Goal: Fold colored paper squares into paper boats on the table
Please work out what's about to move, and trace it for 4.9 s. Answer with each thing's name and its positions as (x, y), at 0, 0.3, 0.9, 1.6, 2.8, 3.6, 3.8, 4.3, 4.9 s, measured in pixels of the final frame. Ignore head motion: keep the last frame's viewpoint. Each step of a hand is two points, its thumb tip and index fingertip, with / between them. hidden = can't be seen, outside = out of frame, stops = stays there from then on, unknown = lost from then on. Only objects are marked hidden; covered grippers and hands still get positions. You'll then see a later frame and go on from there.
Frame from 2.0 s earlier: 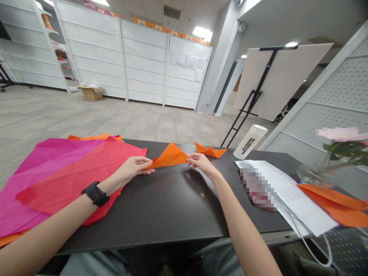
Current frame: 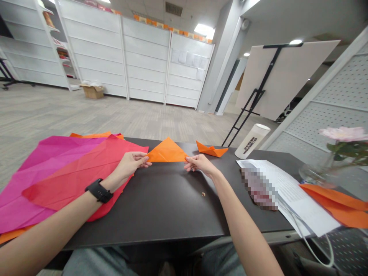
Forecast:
orange folded paper boat: (168, 153) (169, 153) (161, 160) (163, 173) (162, 174) (161, 174) (160, 173) (160, 165) (166, 167)
left hand: (153, 158)/(149, 158) (155, 158)/(152, 159) (162, 165)/(159, 160) (162, 164)/(162, 162) (160, 166)/(160, 162) (163, 169)/(157, 164) (164, 169)/(157, 164) (152, 162)/(146, 158) (153, 164)/(151, 160)
right hand: (184, 157)/(185, 166) (186, 155)/(186, 155) (162, 169)/(157, 157) (163, 168)/(156, 158) (164, 174)/(154, 161) (165, 171)/(157, 157) (165, 174)/(159, 155) (172, 166)/(165, 165) (178, 165)/(174, 163)

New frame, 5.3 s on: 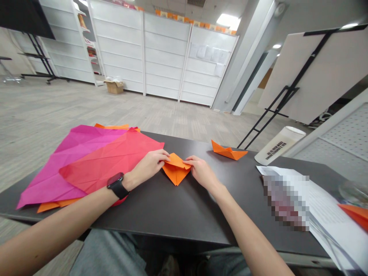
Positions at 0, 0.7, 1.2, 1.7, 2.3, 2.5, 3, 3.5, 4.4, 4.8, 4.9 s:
orange folded paper boat: (177, 169) (177, 167) (177, 173) (176, 172) (178, 173) (177, 171) (179, 163) (173, 155) (176, 168) (177, 164) (178, 164)
left hand: (164, 161)/(172, 163) (167, 174)/(175, 175) (168, 164)/(173, 162) (169, 173)/(175, 170) (167, 172)/(172, 171) (169, 170)/(173, 167) (170, 163)/(170, 155) (171, 160)/(168, 157) (167, 172)/(169, 172) (168, 165)/(172, 159) (167, 166)/(174, 165)
right hand: (193, 166)/(181, 162) (185, 178)/(175, 168) (186, 166)/(181, 158) (184, 179)/(177, 170) (192, 173)/(191, 174) (191, 173)/(189, 167) (187, 160)/(188, 159) (179, 175)/(178, 151) (189, 176)/(184, 176) (187, 167)/(184, 158) (188, 167)/(184, 160)

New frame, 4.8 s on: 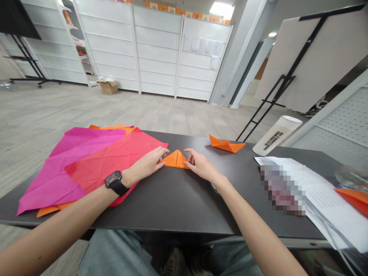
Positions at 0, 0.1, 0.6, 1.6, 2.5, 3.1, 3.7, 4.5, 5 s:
stack of red, pink and orange paper sheets: (100, 163) (100, 163) (100, 163) hidden (85, 163) stops
left hand: (166, 162)/(171, 156) (166, 163)/(173, 161) (169, 172)/(175, 165) unknown
right hand: (186, 163)/(183, 154) (186, 162)/(182, 156) (184, 173)/(176, 172) (190, 170)/(189, 173) (193, 171)/(198, 174) (195, 163)/(203, 170) (185, 170)/(182, 167) (178, 165)/(179, 158) (184, 160)/(182, 158)

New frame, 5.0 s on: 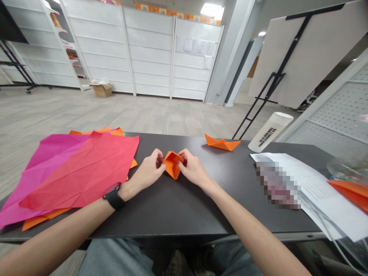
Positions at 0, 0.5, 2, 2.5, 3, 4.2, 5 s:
orange folded paper boat: (173, 164) (171, 166) (170, 169) (171, 170) (170, 171) (166, 168) (167, 166)
left hand: (163, 163)/(162, 162) (160, 163)/(170, 160) (162, 195)/(174, 182) (162, 196)/(172, 183) (161, 196)/(170, 184) (168, 170)/(166, 158) (165, 154)/(167, 158)
right hand: (179, 161)/(177, 159) (182, 161)/(172, 158) (176, 178)/(181, 186) (174, 180)/(183, 188) (176, 173)/(178, 176) (175, 165)/(176, 166) (182, 163)/(178, 162)

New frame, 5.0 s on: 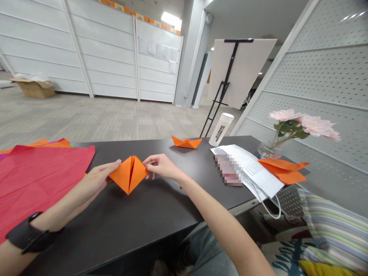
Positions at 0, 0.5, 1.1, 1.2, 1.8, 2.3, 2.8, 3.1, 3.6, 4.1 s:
orange folded paper boat: (130, 174) (132, 177) (133, 169) (133, 167) (131, 162) (131, 156) stops
left hand: (125, 162)/(129, 166) (125, 170)/(127, 172) (120, 163)/(116, 162) (117, 161)/(111, 160) (116, 158)/(114, 157) (111, 156)/(103, 156) (120, 162)/(116, 153) (115, 158)/(117, 150) (116, 160)/(114, 153) (117, 158)/(114, 152)
right hand: (147, 168)/(142, 167) (148, 168)/(142, 168) (149, 161)/(146, 161) (150, 159)/(148, 157) (146, 157)/(144, 157) (149, 154)/(156, 155) (146, 156)/(154, 147) (148, 155)/(153, 144) (150, 153)/(152, 150) (143, 157)/(143, 153)

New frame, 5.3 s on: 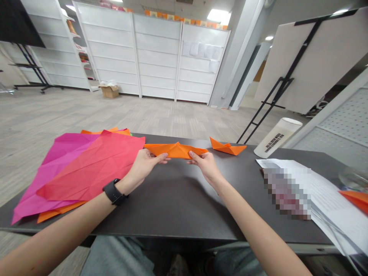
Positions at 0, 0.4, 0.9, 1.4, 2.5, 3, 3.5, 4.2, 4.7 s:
orange folded paper boat: (175, 151) (176, 148) (175, 147) (174, 148) (175, 161) (191, 148) (195, 142) stops
left hand: (171, 154)/(169, 150) (167, 147)/(168, 149) (165, 147)/(166, 149) (163, 149)/(164, 150) (164, 164)/(167, 155) (164, 161)/(166, 150) (163, 162)/(166, 154) (165, 164)/(167, 155) (161, 176)/(162, 173)
right hand: (188, 152)/(186, 153) (192, 149)/(190, 150) (191, 151)/(193, 151) (192, 152)/(194, 142) (187, 168)/(186, 162) (200, 149)/(197, 151) (202, 146)/(199, 143) (207, 144)/(202, 142) (216, 138)/(210, 133)

